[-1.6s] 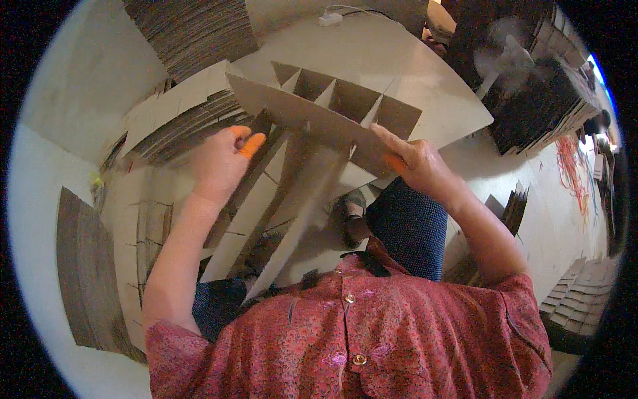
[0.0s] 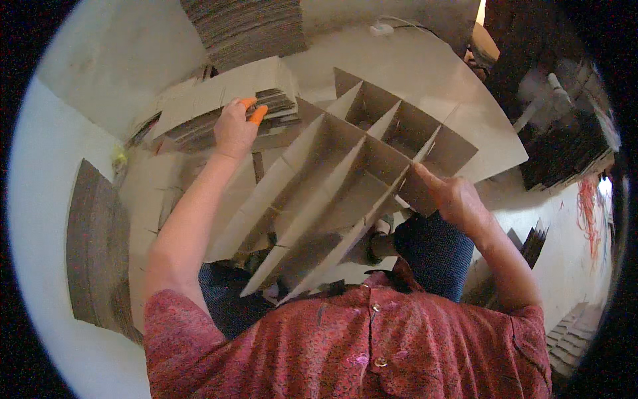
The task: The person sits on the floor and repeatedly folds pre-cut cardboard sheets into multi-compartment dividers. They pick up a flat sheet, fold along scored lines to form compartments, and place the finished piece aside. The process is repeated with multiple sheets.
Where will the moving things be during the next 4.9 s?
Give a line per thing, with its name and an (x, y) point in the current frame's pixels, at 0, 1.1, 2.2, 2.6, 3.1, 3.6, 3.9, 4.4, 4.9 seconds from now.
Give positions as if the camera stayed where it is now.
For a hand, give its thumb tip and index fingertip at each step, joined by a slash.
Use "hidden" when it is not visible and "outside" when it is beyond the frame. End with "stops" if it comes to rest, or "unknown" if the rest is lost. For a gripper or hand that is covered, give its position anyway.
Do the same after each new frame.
cardboard grid divider: (349, 170) (315, 240) (351, 180) (351, 165) (361, 146) (361, 146) (361, 146) (345, 168) (347, 167)
slotted cardboard strip: (224, 92) (344, 133) (336, 176) (335, 173) hidden hidden hidden hidden hidden
slotted cardboard strip: hidden (216, 110) (216, 110) (216, 110) (233, 102) (306, 169) (308, 184) (297, 202) (287, 209)
left hand: (268, 114)/(257, 101) (343, 186)/(350, 163) (282, 166)/(283, 148) (259, 128)/(249, 116) (260, 118)/(263, 103) (220, 130)/(199, 113) (224, 143)/(217, 132) (224, 165)/(214, 153) (273, 215)/(265, 203)
right hand: (443, 192)/(422, 164) (410, 141)/(398, 136) (408, 216)/(404, 177) (413, 207)/(392, 176) (391, 174)/(391, 150) (402, 188)/(397, 174) (391, 217)/(389, 201) (383, 225)/(382, 199) (388, 233)/(357, 204)

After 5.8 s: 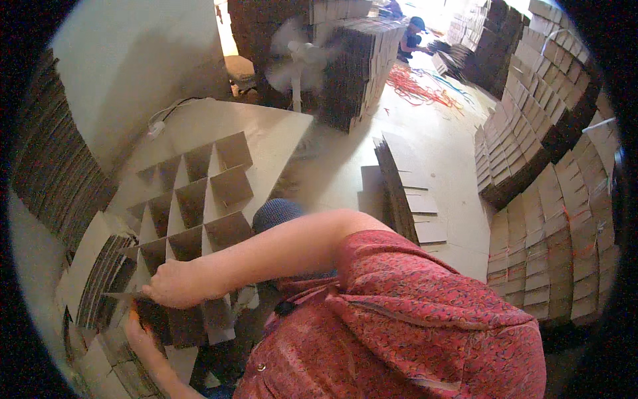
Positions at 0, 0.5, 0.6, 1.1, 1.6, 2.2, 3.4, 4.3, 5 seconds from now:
cardboard grid divider: (189, 234) (201, 225) (190, 230) (191, 230) (368, 83) (358, 178) stops
cardboard grid divider: hidden hidden hidden hidden hidden hidden hidden (79, 262) (172, 276)
long slotted cardboard strip: hidden hidden hidden hidden hidden hidden hidden (109, 396) outside
left hand: (144, 316)/(134, 299) (142, 316)/(122, 305) (131, 338)/(113, 331) (196, 308)/(198, 276) (205, 321)/(194, 311) (183, 339)/(179, 332) outside (98, 241)/(97, 238) (122, 377)/(109, 383)
right hand: (171, 297)/(156, 286) (188, 302)/(165, 281) (176, 289)/(157, 257) (214, 266)/(205, 245) (392, 142)/(388, 112) (420, 214)/(421, 209) (275, 213)/(269, 211) (265, 244)/(261, 241) (227, 268)/(227, 268)

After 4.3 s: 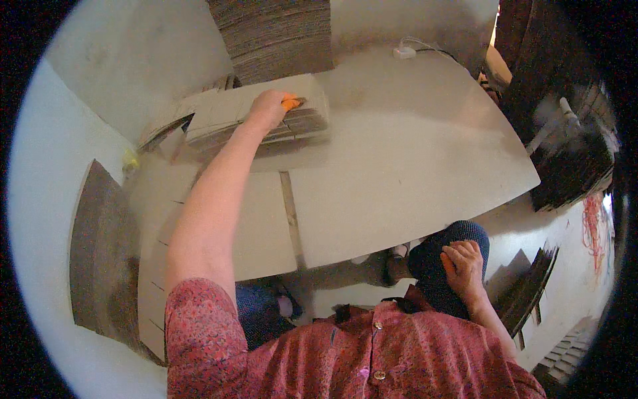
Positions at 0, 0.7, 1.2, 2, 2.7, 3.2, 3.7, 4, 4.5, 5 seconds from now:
cardboard grid divider: (254, 102) (350, 200) (316, 180) (311, 217) (313, 216) (325, 225) (320, 233) (324, 236) (361, 208) (384, 192)
long slotted cardboard strip: (159, 224) (153, 265) (213, 295) (296, 324) (315, 320) (315, 312) (314, 316) (329, 315) (366, 270) hidden
long slotted cardboard strip: hidden hidden (152, 255) (154, 257) (273, 319) (270, 310) (271, 320) (292, 313) (342, 258) hidden
long slotted cardboard strip: hidden hidden hidden hidden (162, 259) (159, 252) (186, 259) (251, 296) (323, 242) hidden
slotted cardboard strip: hidden (245, 108) (245, 108) (245, 108) (245, 108) (245, 108) (245, 108) (245, 108) (252, 101) (253, 90)
left hand: (294, 102)/(293, 98) (193, 218)/(173, 213) (233, 222)/(230, 222) (183, 220)/(167, 217) (311, 239)/(306, 233) (184, 214)/(168, 211) (199, 202)/(189, 203) (286, 210)/(278, 208) (296, 128)/(280, 101) (273, 90)/(275, 85)
right hand: (447, 255)/(447, 250) (408, 244)/(404, 243) (396, 244)/(393, 240) (349, 228)/(346, 206) (367, 234)/(359, 222) (360, 219)/(341, 188) (368, 232)/(348, 205) (376, 231)/(353, 207) (430, 168)/(414, 144) (427, 119)/(432, 95)

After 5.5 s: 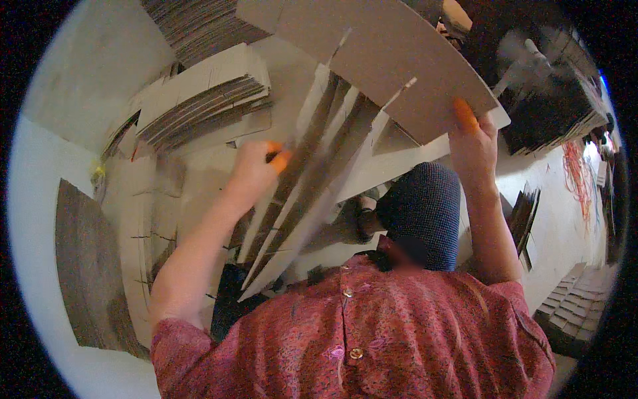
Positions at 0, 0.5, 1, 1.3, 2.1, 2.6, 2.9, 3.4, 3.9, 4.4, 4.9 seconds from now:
cardboard grid divider: (319, 155) (305, 173) (301, 170) (306, 169) (360, 147) (352, 156) (352, 158) (341, 152) (333, 153) (330, 147) (329, 137)
slotted cardboard strip: (384, 55) (356, 93) (359, 87) (358, 106) (360, 119) (369, 123) (366, 125) (364, 123) (355, 123) (348, 120) hidden
left hand: (290, 156)/(282, 150) (244, 185)/(240, 180) (240, 186)/(238, 180) (235, 185)/(234, 181) (359, 182)/(349, 166) (323, 146)/(314, 145) (334, 143)/(319, 136) (285, 136)/(277, 130) (288, 132)/(280, 129) (239, 87)/(227, 78) (213, 74)/(215, 70)
right hand: (456, 103)/(452, 86) (449, 138)/(445, 126) (446, 131)/(442, 122) (441, 144)/(435, 133) (422, 154)/(419, 149) (422, 164)/(420, 159) (419, 175)/(418, 164) (429, 171)/(425, 143) (429, 167)/(423, 140) (429, 152)/(415, 129) (433, 117)/(440, 88)

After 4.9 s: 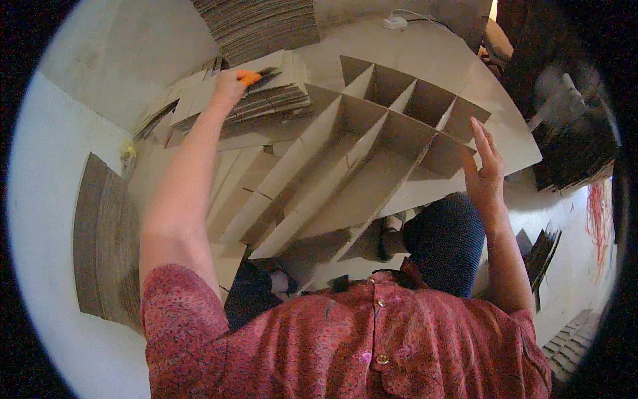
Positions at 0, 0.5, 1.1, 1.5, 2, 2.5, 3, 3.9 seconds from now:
cardboard grid divider: (359, 155) (359, 155) (355, 172) (368, 170) (382, 134) (380, 139) (380, 139) (381, 147)
slotted cardboard strip: (224, 85) (365, 128) (355, 163) (358, 181) hidden hidden hidden hidden
slotted cardboard strip: hidden (237, 89) (237, 89) (237, 89) (232, 84) (236, 70) (348, 154) (346, 179)
left hand: (252, 76)/(254, 72) (326, 136)/(316, 104) (278, 128)/(274, 126) (289, 139)/(275, 125) (266, 81)/(263, 71) (261, 79)/(264, 68) (260, 102)/(246, 87) (285, 154)/(275, 138)
right hand: (464, 146)/(474, 117) (448, 143)/(441, 135) (434, 189)/(432, 184) (427, 199)/(425, 194) (452, 164)/(454, 152) (426, 147)/(410, 135) (444, 189)/(442, 180) (420, 210)/(418, 174)

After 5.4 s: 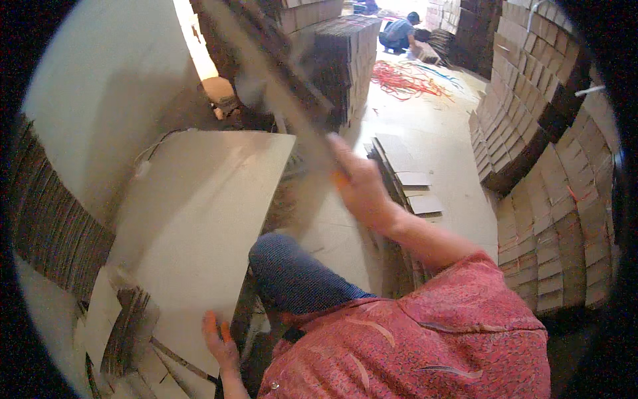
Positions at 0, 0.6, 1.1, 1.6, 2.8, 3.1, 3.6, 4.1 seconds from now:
cardboard grid divider: (274, 75) (414, 197) (324, 263) stops
slotted cardboard strip: (100, 314) (103, 308) (92, 293) (202, 311) (161, 348) (161, 360) (162, 365) (162, 358)
long slotted cardboard strip: hidden hidden hidden outside outside outside outside (220, 398)
left hand: (223, 324)/(212, 314) (114, 314)/(100, 304) (98, 299)/(96, 291) (234, 357)/(211, 340) (197, 369)/(198, 365) (154, 386)/(135, 387) outside (188, 365)/(187, 364)
right hand: (339, 173)/(330, 139) (421, 238)/(424, 225) (341, 226)/(342, 209) (251, 295)/(244, 297) (208, 324)/(209, 318) (194, 335)/(175, 323) (183, 341)/(182, 338) (196, 332)/(187, 332)

